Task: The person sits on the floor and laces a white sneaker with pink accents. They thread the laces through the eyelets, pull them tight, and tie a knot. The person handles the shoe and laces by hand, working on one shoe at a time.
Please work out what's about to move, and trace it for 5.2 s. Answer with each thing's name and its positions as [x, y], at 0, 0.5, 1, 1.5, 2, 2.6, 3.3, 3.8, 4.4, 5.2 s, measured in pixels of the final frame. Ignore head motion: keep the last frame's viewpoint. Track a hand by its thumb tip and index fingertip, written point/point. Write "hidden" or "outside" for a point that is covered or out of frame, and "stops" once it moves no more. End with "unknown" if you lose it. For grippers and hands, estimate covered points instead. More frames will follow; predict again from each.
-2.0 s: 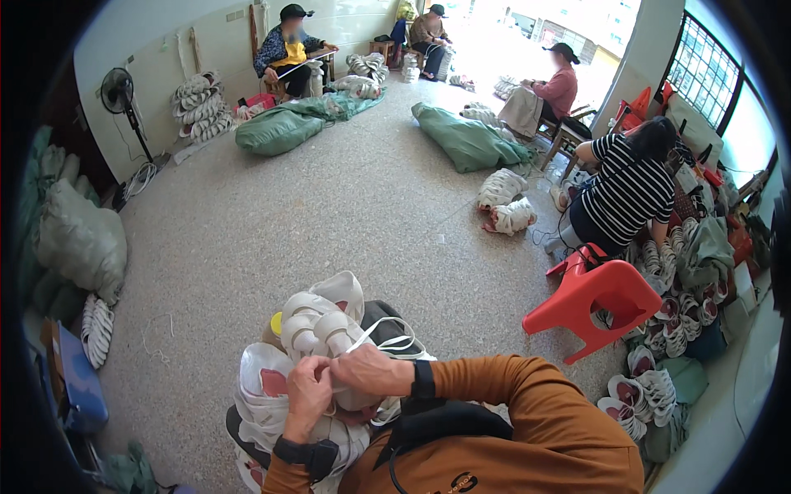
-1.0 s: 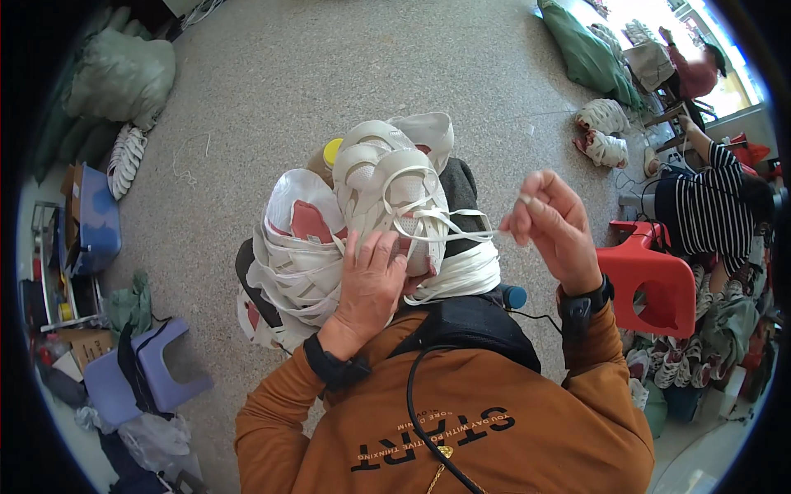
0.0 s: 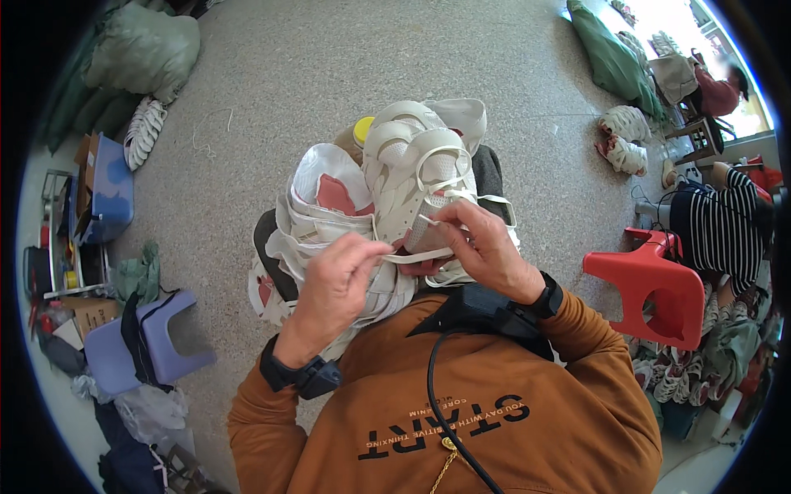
white sneaker with pink accents: [424, 195] [429, 192] [433, 199] [432, 188] [428, 198] [419, 198] [406, 200] [419, 188] [430, 197] [424, 200]
white flat shoelace: [435, 210] [443, 204] [446, 208] [475, 246] [500, 320] [435, 206] [402, 195] [429, 213] [442, 223] [438, 224]
left hand: [376, 257]/[385, 248] [395, 248]/[398, 242] [412, 226]/[414, 215] [451, 206]/[402, 162] [445, 247]/[421, 202] [476, 269]/[468, 266] [455, 242]/[451, 236] [478, 262]/[468, 272] [474, 311]/[460, 315] [487, 300]/[475, 295]
right hand: [444, 222]/[441, 216] [415, 255]/[409, 250] [452, 231]/[450, 219] [521, 250]/[503, 250] [641, 297]/[614, 284] [447, 184]/[435, 175] [372, 167]/[362, 161] [429, 156]/[440, 127] [457, 153]/[455, 144] [456, 187]/[447, 179]

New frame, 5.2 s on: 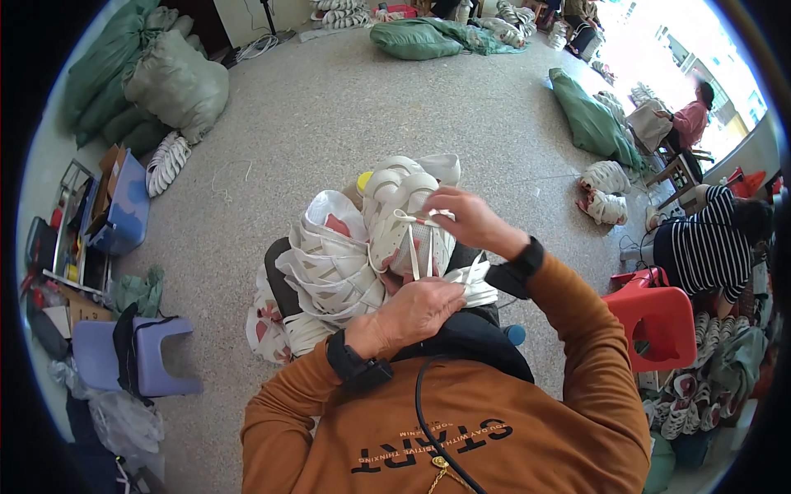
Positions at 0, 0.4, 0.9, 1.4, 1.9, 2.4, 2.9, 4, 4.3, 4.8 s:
white flat shoelace: [421, 245] [421, 251] [421, 253] [419, 249] [418, 247] [419, 240] [423, 284] [425, 277] [443, 277] [443, 295]
left hand: [463, 304]/[453, 302] [459, 300]/[447, 302] [455, 304]/[445, 307] [444, 297]/[433, 308] [444, 297]/[431, 307] [435, 282]/[429, 296] [406, 322]/[411, 351] [388, 332]/[403, 363] [406, 333]/[421, 362] [460, 374]/[457, 387]
right hand: [437, 219]/[430, 213] [412, 214]/[413, 214] [414, 217]/[415, 215] [431, 211]/[433, 209] [445, 231]/[443, 225] [439, 202]/[435, 195] [393, 197]/[408, 188] [441, 264]/[446, 259] [447, 259]/[445, 261] [447, 263]/[440, 265]

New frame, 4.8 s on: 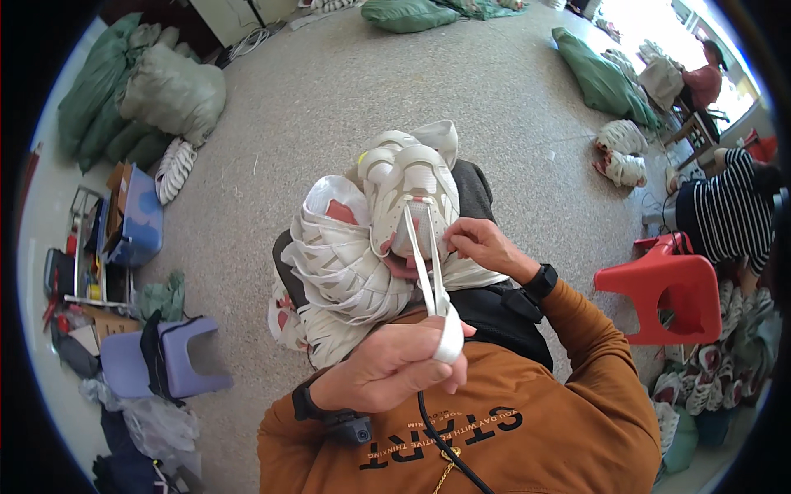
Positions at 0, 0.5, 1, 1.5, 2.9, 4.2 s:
white flat shoelace: [433, 284] [440, 282] [414, 240] [446, 222] [405, 219] [374, 222]
left hand: [453, 370]/[452, 382] [470, 378]/[467, 381] [395, 240]/[410, 240] [408, 225]/[414, 222] [440, 236]/[427, 218] [445, 235]/[433, 212]
right hand: [454, 239]/[447, 242] [445, 222]/[435, 227] [413, 258]/[410, 276] [504, 228]/[494, 238] [512, 222]/[498, 216] [451, 212]/[456, 215]

